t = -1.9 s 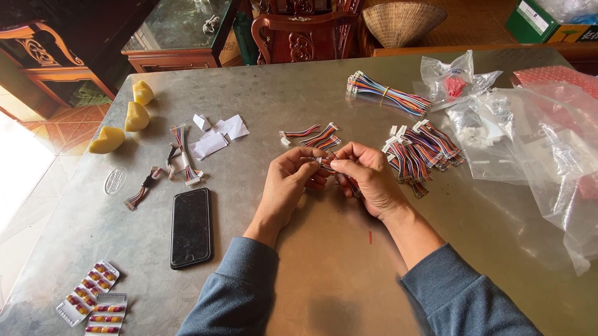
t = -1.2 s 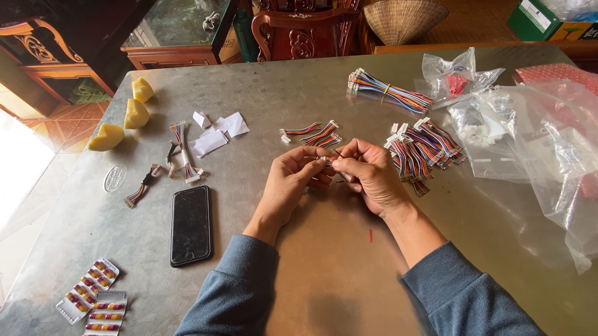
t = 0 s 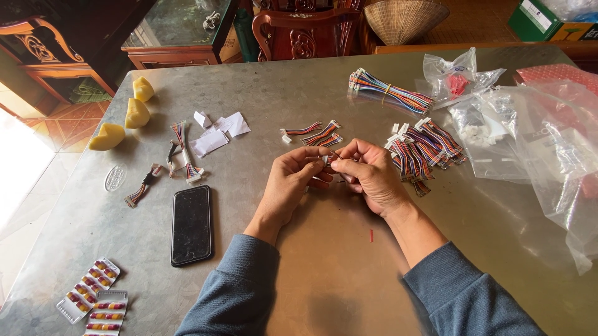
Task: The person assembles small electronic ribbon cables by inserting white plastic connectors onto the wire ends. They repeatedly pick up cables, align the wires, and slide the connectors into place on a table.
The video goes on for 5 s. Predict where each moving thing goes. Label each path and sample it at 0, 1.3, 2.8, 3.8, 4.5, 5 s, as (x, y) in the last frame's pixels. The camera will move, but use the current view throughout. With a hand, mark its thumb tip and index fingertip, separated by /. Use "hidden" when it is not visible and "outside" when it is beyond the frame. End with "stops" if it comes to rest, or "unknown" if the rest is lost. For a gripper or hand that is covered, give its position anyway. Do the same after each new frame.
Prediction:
left hand: (324, 163)/(331, 152) (324, 160)/(331, 151) (325, 162)/(331, 153) (326, 160)/(332, 154) (324, 161)/(330, 151) (316, 154)/(316, 145)
right hand: (336, 168)/(341, 167) (335, 169)/(342, 167) (339, 156)/(342, 157) (338, 166)/(342, 168) (334, 164)/(338, 165) (347, 156)/(349, 155)

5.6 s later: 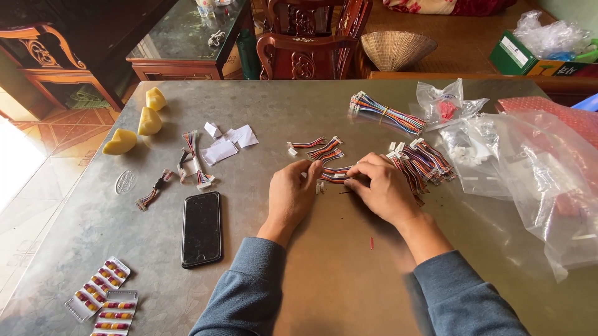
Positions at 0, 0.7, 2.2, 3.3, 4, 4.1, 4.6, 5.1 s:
left hand: (319, 163)/(320, 174) (310, 161)/(311, 154) (310, 172)/(306, 172) (310, 178)/(309, 175) (326, 165)/(328, 156) (326, 166)/(329, 157) (328, 168)/(331, 160) (329, 167)/(333, 162)
right hand: (349, 182)/(350, 176) (351, 167)/(351, 168) (350, 156)/(349, 156) (346, 168)/(350, 165) (338, 175)/(343, 171) stops

